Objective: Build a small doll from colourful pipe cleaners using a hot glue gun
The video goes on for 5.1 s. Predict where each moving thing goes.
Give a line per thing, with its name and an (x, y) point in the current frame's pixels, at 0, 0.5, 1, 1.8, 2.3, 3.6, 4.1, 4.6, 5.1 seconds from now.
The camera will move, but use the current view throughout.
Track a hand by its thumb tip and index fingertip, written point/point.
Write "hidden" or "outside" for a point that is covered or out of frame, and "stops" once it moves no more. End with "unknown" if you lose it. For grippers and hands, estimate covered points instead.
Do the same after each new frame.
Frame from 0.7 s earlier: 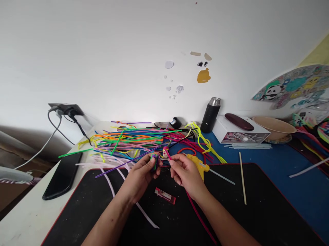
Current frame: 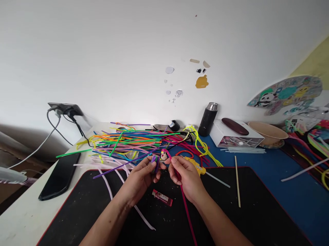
purple and green pipe cleaner doll body: (154, 161) (153, 164) (150, 164) (152, 168) (152, 169) (152, 169) (152, 169) (151, 168) (149, 168)
magenta pipe cleaner: (184, 195) (179, 133) (162, 160) (162, 164) stops
left hand: (158, 161)/(159, 162) (155, 160)/(156, 161) (155, 161)/(152, 165) (153, 156)/(156, 166) (153, 156)/(156, 167) (154, 156)/(160, 165) (154, 157)/(155, 168) (154, 156)/(151, 166) (153, 157)/(150, 166)
right hand: (172, 157)/(165, 164) (175, 140)/(171, 142) (165, 161)/(161, 164) (167, 164)/(163, 169) (167, 165)/(162, 169) stops

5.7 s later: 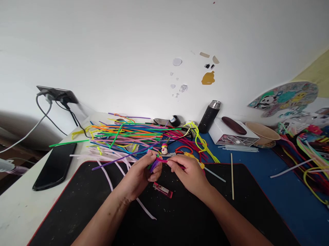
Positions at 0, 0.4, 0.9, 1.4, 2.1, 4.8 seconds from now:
purple and green pipe cleaner doll body: (155, 164) (155, 164) (156, 170) (165, 178) (165, 178) (161, 163)
magenta pipe cleaner: (165, 161) (166, 161) (166, 165) (169, 173) (178, 168) (167, 164)
left hand: (159, 154)/(155, 162) (159, 155)/(156, 162) (160, 161)/(161, 164) (169, 175)/(167, 176) (170, 179)/(167, 179) (165, 163)/(166, 161)
right hand: (168, 160)/(166, 165) (169, 161)/(166, 165) (168, 163)/(168, 169) (169, 170)/(172, 173) (170, 170)/(173, 174) (169, 165)/(167, 172)

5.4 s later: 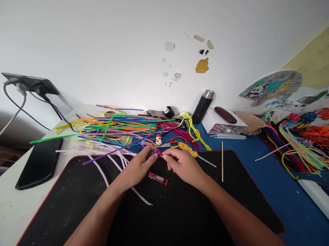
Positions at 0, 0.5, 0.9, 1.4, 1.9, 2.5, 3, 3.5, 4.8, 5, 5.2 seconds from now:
magenta pipe cleaner: (161, 154) (164, 153) (169, 155) (170, 155) (170, 155) (171, 156) stops
right hand: (164, 156)/(161, 161) (164, 155)/(164, 161) (162, 155)/(162, 160) (160, 156)/(161, 157) (159, 155)/(159, 155) (159, 154)/(160, 155) (159, 154)/(157, 153) (158, 154)/(157, 154) (157, 154)/(157, 154) stops

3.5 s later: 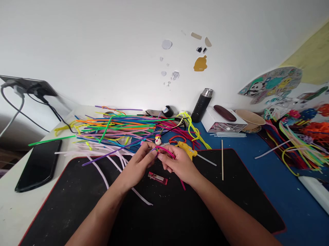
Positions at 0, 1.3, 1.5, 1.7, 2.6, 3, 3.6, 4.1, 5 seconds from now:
magenta pipe cleaner: (172, 155) (172, 156) (172, 155) (172, 156) (171, 154) (170, 154) (169, 156) (172, 155) (162, 153)
left hand: (158, 149)/(157, 151) (157, 150)/(156, 151) (156, 148)/(155, 151) (156, 149)/(156, 149) (156, 147)/(154, 153) (156, 147)/(154, 156) (155, 148)/(151, 159) (156, 148)/(151, 155) (160, 157)/(157, 153)
right hand: (157, 154)/(157, 153) (156, 154)/(157, 153) (157, 154)/(158, 154) (156, 154)/(157, 156) (156, 153)/(158, 151) (157, 152)/(156, 151) (159, 151)/(156, 153) (159, 153)/(157, 152) (164, 153)/(164, 158)

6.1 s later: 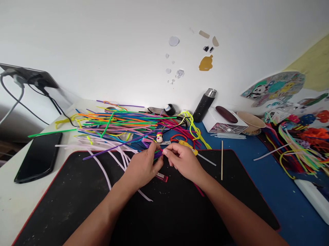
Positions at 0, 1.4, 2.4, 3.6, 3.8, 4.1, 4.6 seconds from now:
purple and green pipe cleaner doll body: (157, 154) (156, 149) (156, 147) (153, 154) (154, 155) (157, 155) (158, 156)
magenta pipe cleaner: (197, 188) (159, 152) (159, 151) (159, 151) (159, 151) (160, 153) (162, 154)
left hand: (163, 158)/(160, 152) (161, 149)/(157, 150) (163, 147)/(157, 150) (159, 145)/(151, 160) (159, 145)/(153, 162) (161, 148)/(161, 156) (169, 158)/(163, 163)
right hand: (164, 150)/(165, 157) (160, 155)/(159, 161) (159, 155)/(159, 160) (161, 152)/(162, 157) (161, 152)/(161, 153) (163, 153)/(159, 147) (164, 153)/(160, 147)

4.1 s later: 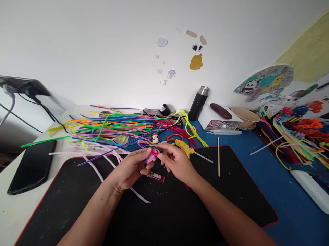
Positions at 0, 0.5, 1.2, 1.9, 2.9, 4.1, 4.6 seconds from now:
left hand: (154, 149)/(155, 157) (163, 158)/(158, 164) (162, 155)/(154, 160) (162, 156)/(159, 162) (163, 154)/(156, 162) (160, 153)/(157, 149) (161, 150)/(153, 147)
right hand: (157, 154)/(154, 148) (158, 154)/(155, 148) (160, 152)/(158, 152) (160, 153)/(158, 151) (161, 152)/(158, 154) (161, 152)/(159, 152) (161, 153)/(158, 155)

